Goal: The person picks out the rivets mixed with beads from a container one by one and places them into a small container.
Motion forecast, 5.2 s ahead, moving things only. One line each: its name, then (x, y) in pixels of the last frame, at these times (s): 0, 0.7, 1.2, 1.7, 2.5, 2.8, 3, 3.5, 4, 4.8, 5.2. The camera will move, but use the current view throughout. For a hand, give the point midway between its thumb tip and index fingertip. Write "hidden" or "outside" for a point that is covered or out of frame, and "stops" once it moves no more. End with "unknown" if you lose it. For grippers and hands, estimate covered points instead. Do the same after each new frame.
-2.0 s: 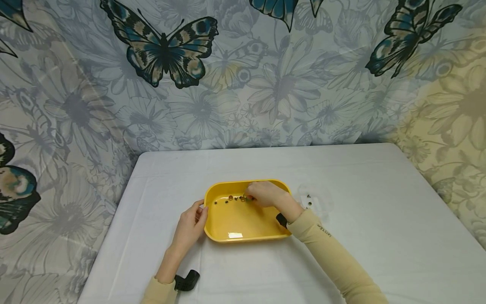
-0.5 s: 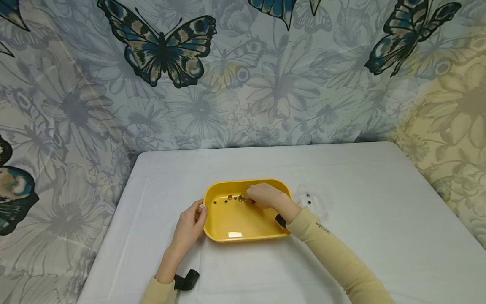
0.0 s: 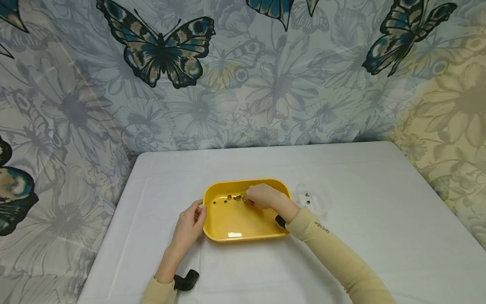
right hand: (258, 202) (259, 203) (259, 202) (257, 199) (258, 198) (260, 196) (262, 196) (267, 193) (274, 191) (289, 187) (296, 187)

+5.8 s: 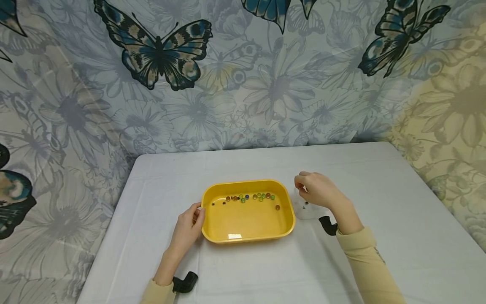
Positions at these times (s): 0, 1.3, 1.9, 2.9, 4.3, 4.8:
right hand: (307, 191) (308, 193) (297, 185) (274, 185) (254, 191) (250, 194)

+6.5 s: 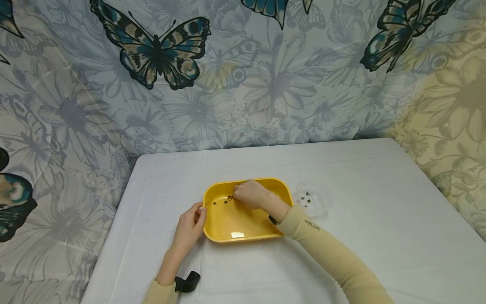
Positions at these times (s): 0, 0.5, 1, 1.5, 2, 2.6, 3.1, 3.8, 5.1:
right hand: (245, 199) (246, 201) (246, 202) (247, 202) (249, 202) (249, 202) (249, 202) (249, 198) (265, 192)

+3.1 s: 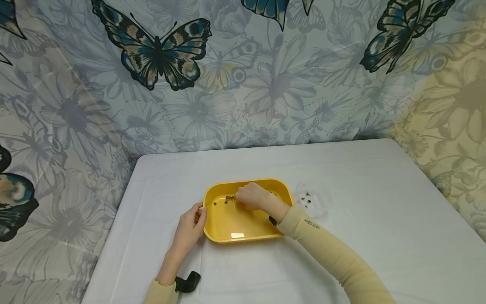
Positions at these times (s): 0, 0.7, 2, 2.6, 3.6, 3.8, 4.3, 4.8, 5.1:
right hand: (249, 202) (250, 199) (265, 192) (277, 186) (297, 182) (302, 183) (311, 185) (316, 188) (317, 187)

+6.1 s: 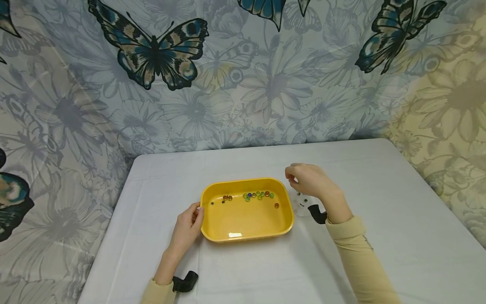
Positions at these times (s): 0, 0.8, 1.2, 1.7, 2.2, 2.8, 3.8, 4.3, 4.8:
right hand: (297, 182) (274, 184) (262, 188) (255, 190) (244, 194) (232, 200) (227, 204) stops

